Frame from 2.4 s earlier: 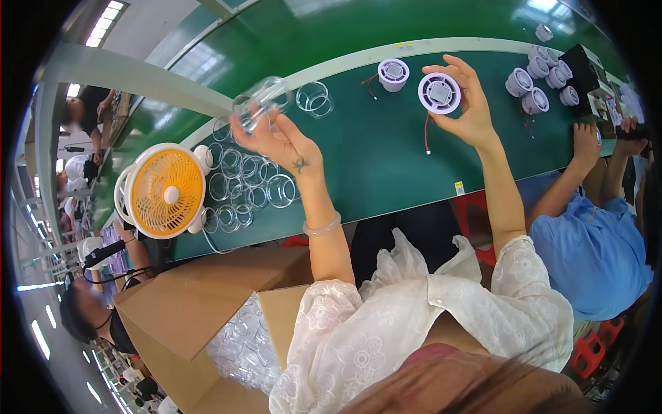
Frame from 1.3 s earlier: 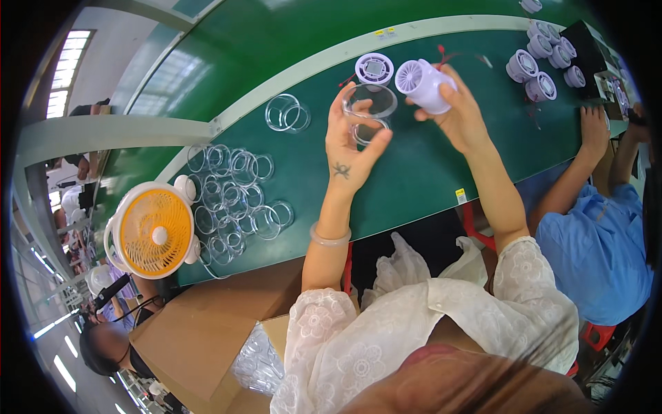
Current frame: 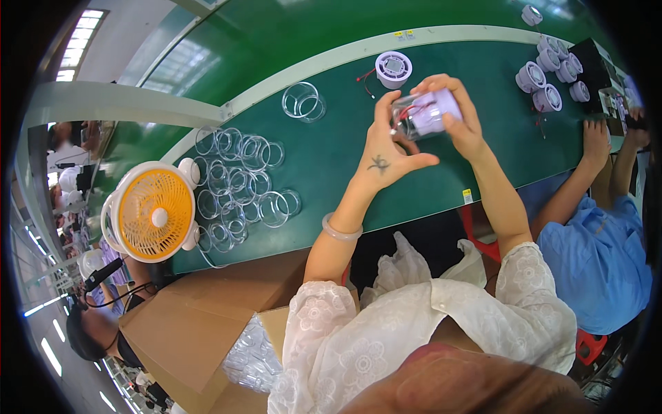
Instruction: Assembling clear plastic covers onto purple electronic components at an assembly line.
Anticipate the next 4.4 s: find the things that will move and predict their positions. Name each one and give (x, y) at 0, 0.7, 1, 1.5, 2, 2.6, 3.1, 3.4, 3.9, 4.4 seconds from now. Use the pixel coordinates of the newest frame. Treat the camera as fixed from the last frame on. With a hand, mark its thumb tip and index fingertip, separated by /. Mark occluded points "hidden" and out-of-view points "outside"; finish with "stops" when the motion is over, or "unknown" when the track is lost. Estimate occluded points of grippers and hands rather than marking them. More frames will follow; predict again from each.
purple component with red wire: (434, 111) (438, 142) (434, 145) (409, 117) (419, 5) (388, 10) stops
purple component with red wire: (531, 77) (531, 77) (531, 77) (531, 77) (531, 77) (533, 78) (429, 106) (436, 104) (442, 79) (450, 83)
clear plastic cover: (416, 117) (435, 143) (432, 145) (404, 117) (413, 7) (389, 17) stops
clear plastic cover: (277, 207) (277, 207) (277, 207) (277, 207) (268, 213) (322, 194) (404, 146) (384, 127) (385, 111) (395, 107)
left hand: (438, 160)/(401, 101) (446, 172)/(421, 126) (445, 168)/(416, 123) (413, 127)/(404, 106) (322, 186)/(295, 181) (347, 194)/(335, 175) (413, 169)/(407, 156) (407, 150)/(357, 109) (397, 140)/(380, 116) (414, 131)/(390, 99)
right hand: (447, 118)/(427, 91) (449, 107)/(421, 121) (463, 127)/(413, 121) (414, 131)/(411, 94) (408, 11)/outside (535, 96)/(528, 58) (425, 120)/(411, 82) (425, 119)/(427, 67) (464, 69)/(422, 80) (443, 101)/(451, 65)

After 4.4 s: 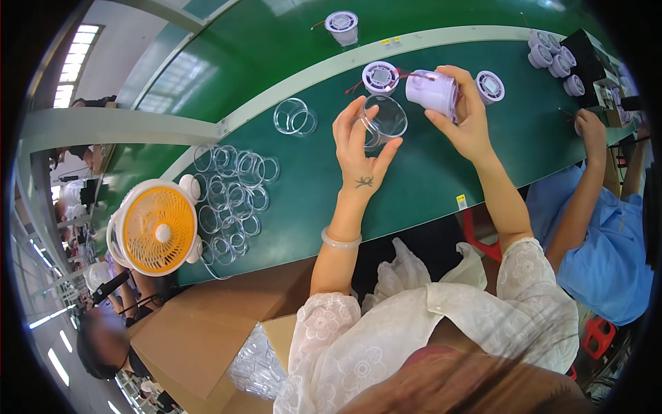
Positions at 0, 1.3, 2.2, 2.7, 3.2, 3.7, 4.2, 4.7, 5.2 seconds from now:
purple component with red wire: (433, 93) (420, 135) (413, 159) (410, 154) (410, 157) (400, 160) (373, 34) (330, 24) (330, 24)
clear plastic cover: (381, 121) (401, 138) (409, 160) (406, 156) (406, 159) (397, 162) (365, 32) (326, 32) (326, 32)
clear plastic cover: (255, 199) (255, 199) (255, 199) (255, 199) (255, 199) (255, 199) (255, 199) (252, 196) (303, 155)
left hand: (404, 141)/(379, 110) (423, 174)/(394, 116) (437, 183)/(410, 129) (435, 169)/(396, 121) (440, 176)/(406, 125) (430, 160)/(409, 123) (297, 161)/(271, 159) (271, 198)/(257, 198) (290, 186)/(281, 174)
right hand: (431, 109)/(438, 72) (441, 147)/(416, 103) (447, 159)/(396, 126) (440, 108)/(400, 125) (434, 117)/(398, 122) (437, 164)/(393, 116) (407, 12)/(387, 31) (403, 40)/(389, 4) (467, 114)/(436, 79)

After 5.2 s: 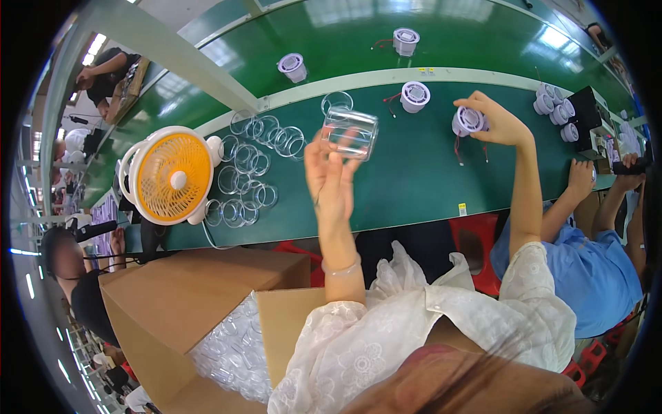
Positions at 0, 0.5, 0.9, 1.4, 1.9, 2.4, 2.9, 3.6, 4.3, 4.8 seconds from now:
purple component with red wire: (469, 120) (433, 118) (441, 112) (445, 107) (450, 105) (455, 104) (434, 115) (441, 131) (435, 141) (437, 142)
clear plastic cover: (351, 132) (378, 111) (377, 114) (397, 118) (396, 115) (411, 123) (406, 117) (432, 136) (433, 142) (435, 143)
left hand: (335, 154)/(329, 143) (389, 116)/(346, 92) (380, 129)/(347, 111) (411, 138)/(369, 115) (399, 131)/(389, 104) (411, 139)/(404, 113) (410, 134)/(405, 125) (388, 144)/(385, 113) (437, 171)/(416, 132) (439, 175)/(417, 135)
right hand: (477, 138)/(457, 106) (432, 137)/(440, 83) (438, 131)/(452, 82) (457, 98)/(422, 111) (440, 115)/(451, 94) (438, 116)/(447, 97) (425, 139)/(432, 104) (453, 134)/(432, 123) (442, 117)/(417, 126) (455, 121)/(417, 110)

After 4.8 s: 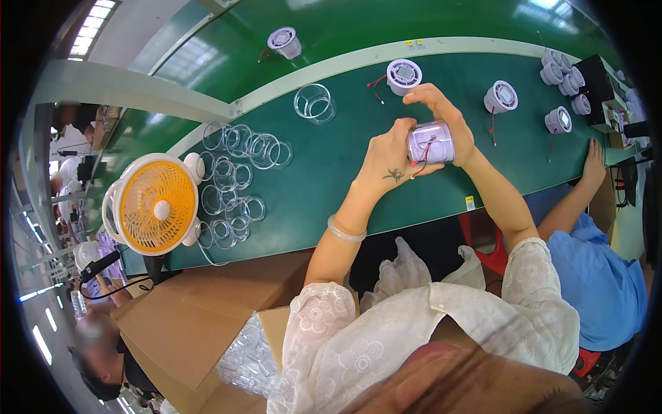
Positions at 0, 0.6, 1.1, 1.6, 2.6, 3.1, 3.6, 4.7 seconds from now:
purple component with red wire: (430, 144) (428, 145) (406, 124) (454, 71) (400, 12) stops
purple component with red wire: (501, 97) (501, 97) (501, 97) (501, 97) (495, 92) (433, 103) (436, 112) (437, 105)
clear plastic cover: (428, 144) (426, 145) (399, 125) (452, 65) (400, 20) stops
clear plastic cover: (271, 151) (271, 151) (271, 151) (271, 151) (267, 140) (323, 106) (368, 120) (373, 109)
left hand: (439, 167)/(410, 123) (441, 171)/(413, 126) (417, 142)/(386, 106) (275, 139)/(249, 146) (275, 145)/(260, 147) (304, 125)/(311, 81) (389, 145)/(366, 94) (386, 125)/(368, 95)
right hand: (454, 107)/(407, 94) (467, 134)/(412, 97) (418, 153)/(407, 111) (455, 63)/(415, 70) (494, 113)/(489, 75) (425, 116)/(432, 78) (464, 93)/(429, 73) (435, 122)/(427, 100)

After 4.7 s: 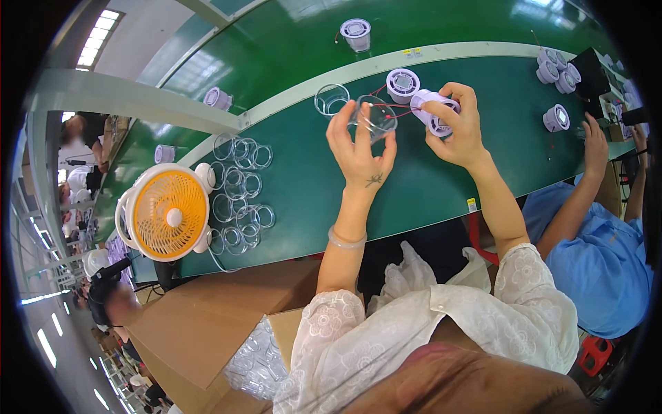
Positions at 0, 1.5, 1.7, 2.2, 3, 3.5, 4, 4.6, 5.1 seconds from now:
purple component with red wire: (435, 111) (419, 133) (423, 132) (430, 150) (404, 135) (451, 81) (424, 22) outside outside
clear plastic cover: (373, 118) (405, 138) (406, 137) (427, 152) (401, 136) (450, 78) (419, 22) outside outside
clear plastic cover: (260, 156) (260, 156) (260, 156) (260, 156) (260, 156) (260, 156) (246, 154) (266, 143) (267, 143)
left hand: (388, 133)/(368, 105) (422, 153)/(403, 125) (424, 153)/(405, 125) (442, 177)/(417, 132) (421, 147)/(401, 115) (303, 136)/(302, 135) (281, 151)/(268, 144) (279, 144)/(281, 139) (278, 143)/(282, 140)
right hand: (435, 128)/(424, 107) (441, 131)/(417, 108) (446, 132)/(422, 106) (441, 110)/(417, 124) (430, 151)/(411, 107) (463, 75)/(426, 86) (420, 34)/(426, 7) (461, 8)/(412, 11) (448, 18)/(392, 36)

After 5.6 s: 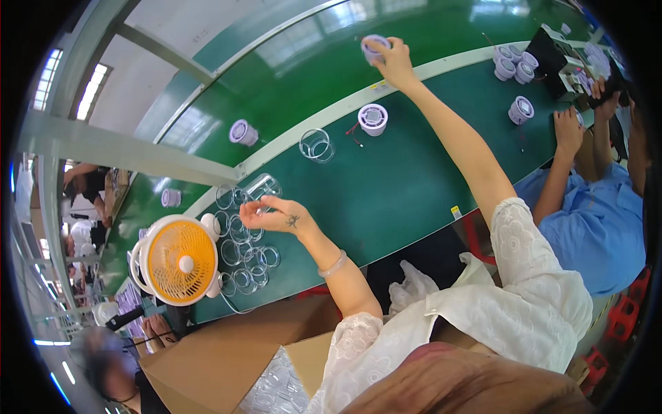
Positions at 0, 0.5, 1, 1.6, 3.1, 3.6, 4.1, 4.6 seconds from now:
purple component with red wire: (375, 49) (369, 62) stops
purple component with red wire: (520, 110) (523, 110) (417, 123) (410, 127) (422, 123) (422, 123) (404, 139) (391, 153)
clear plastic cover: (374, 51) (370, 68) stops
clear plastic cover: (263, 189) (392, 174) (399, 175) (383, 169) (381, 164) (384, 164) (376, 158) (379, 158)
left hand: (263, 197)/(243, 205) (394, 190)/(398, 180) (407, 192)/(395, 161) (398, 183)/(371, 158) (401, 179)/(362, 152) (401, 178)/(370, 166) (392, 169)/(374, 148) (378, 160)/(375, 169)
right hand: (374, 61)/(365, 42) (516, 98)/(535, 88) (407, 139)/(412, 100) (440, 99)/(401, 94) (415, 141)/(427, 103) (413, 140)/(427, 103) (398, 150)/(403, 123) (391, 164)/(387, 132)

